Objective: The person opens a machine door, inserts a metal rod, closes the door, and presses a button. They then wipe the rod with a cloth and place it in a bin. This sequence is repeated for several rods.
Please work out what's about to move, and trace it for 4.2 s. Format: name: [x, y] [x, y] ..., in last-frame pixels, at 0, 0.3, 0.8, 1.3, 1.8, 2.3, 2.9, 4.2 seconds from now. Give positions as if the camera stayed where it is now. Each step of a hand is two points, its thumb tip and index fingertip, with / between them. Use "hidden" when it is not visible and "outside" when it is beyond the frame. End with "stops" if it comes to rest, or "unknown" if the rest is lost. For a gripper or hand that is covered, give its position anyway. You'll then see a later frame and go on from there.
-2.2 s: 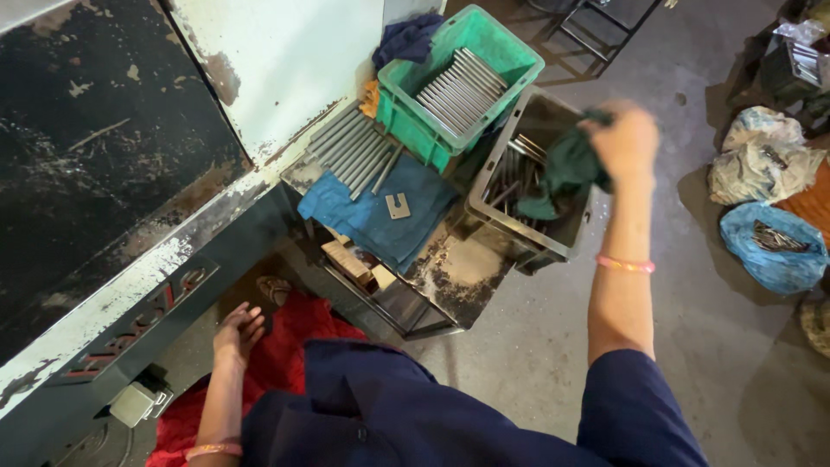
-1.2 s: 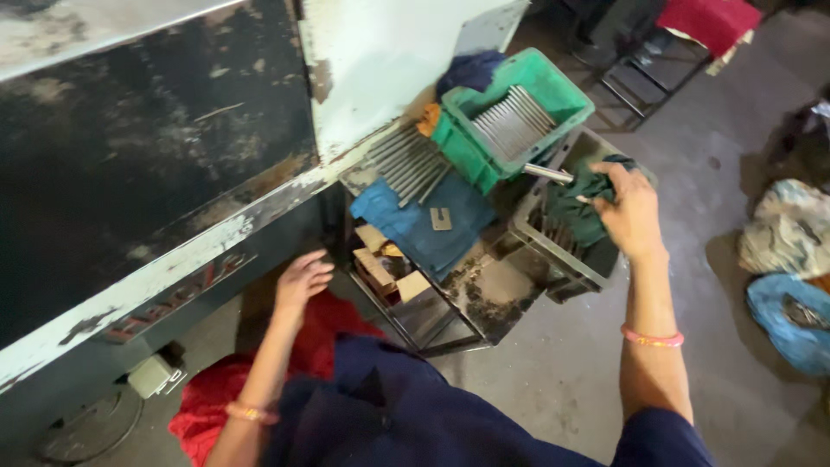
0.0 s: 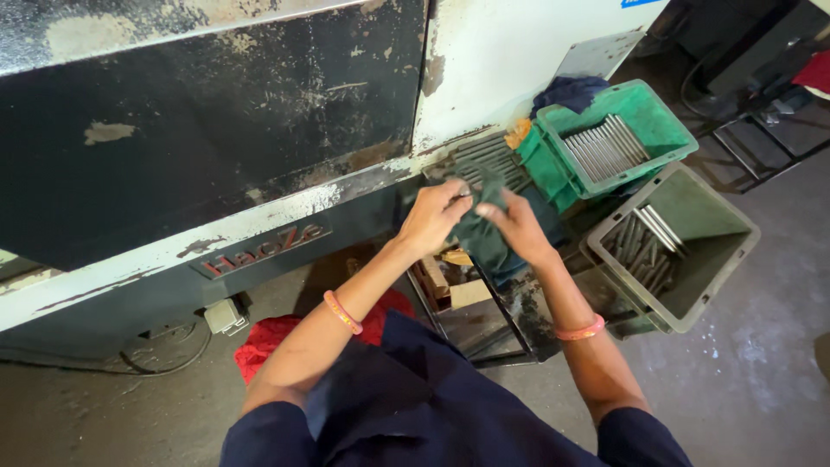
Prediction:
dark green cloth: [482, 223] [499, 252] [451, 214] [452, 253] [484, 227] [507, 249] [473, 259] [558, 241]
shiny metal rod: [499, 199] [468, 198] [494, 189] [455, 186] [442, 208] [438, 234] [449, 215] hidden
left hand: [471, 200]/[466, 202] [460, 183]/[463, 192] [475, 202]/[476, 186] [475, 184]/[473, 188] [417, 181]/[437, 194] [431, 188]/[446, 202] [411, 173]/[432, 176] [544, 249]/[554, 238]
right hand: [478, 210]/[473, 201] [491, 236]/[493, 220] [503, 179]/[479, 184] [442, 226]/[444, 217] [503, 180]/[512, 173] [546, 175]/[539, 172] [477, 235]/[482, 223] [575, 243]/[572, 223]

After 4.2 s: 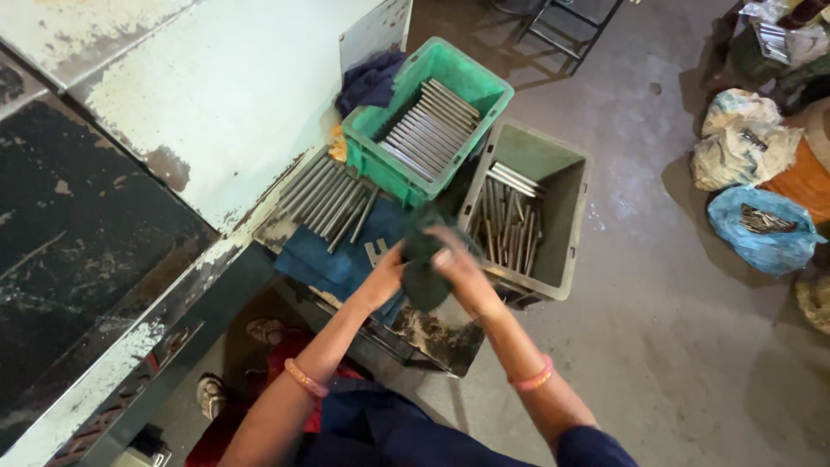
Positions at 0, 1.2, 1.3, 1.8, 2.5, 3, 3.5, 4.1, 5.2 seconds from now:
dark green cloth: [424, 259] [601, 198] [616, 168] [538, 164] [534, 159] [523, 179] [431, 153] [312, 242] [325, 286]
shiny metal rod: hidden hidden hidden hidden hidden hidden hidden [309, 255] [306, 294]
left hand: [420, 257]/[424, 238] [359, 268]/[360, 246] [337, 278]/[342, 262] [292, 317]/[301, 306] [276, 333]/[285, 321] [266, 335]/[275, 323] [289, 294]/[301, 279] [284, 310]/[279, 300] [287, 345]/[282, 346]
right hand: [440, 257]/[430, 231] [654, 182]/[654, 180] [634, 158]/[636, 158] [495, 184]/[498, 178] [474, 182]/[476, 185] [518, 169]/[526, 162] [491, 169]/[485, 153] [352, 210]/[340, 199] [352, 235]/[341, 236]

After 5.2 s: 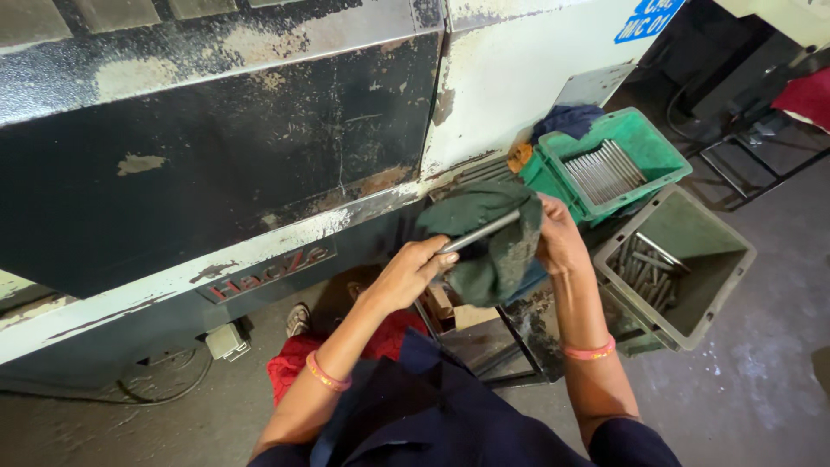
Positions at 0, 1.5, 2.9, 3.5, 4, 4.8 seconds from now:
dark green cloth: [486, 240] [438, 276] [722, 289] [655, 265] [692, 223] [541, 183]
shiny metal rod: [477, 233] [426, 212] hidden hidden hidden hidden
left hand: [454, 257]/[445, 260] [405, 184]/[422, 196] [466, 215]/[458, 204] [393, 241]/[398, 237] [395, 235]/[401, 229] [424, 198]/[411, 199]
right hand: [528, 209]/[518, 207] [459, 253]/[451, 241] [750, 261]/[765, 282] [633, 267]/[638, 254] [698, 221]/[710, 207] [551, 193]/[572, 158]

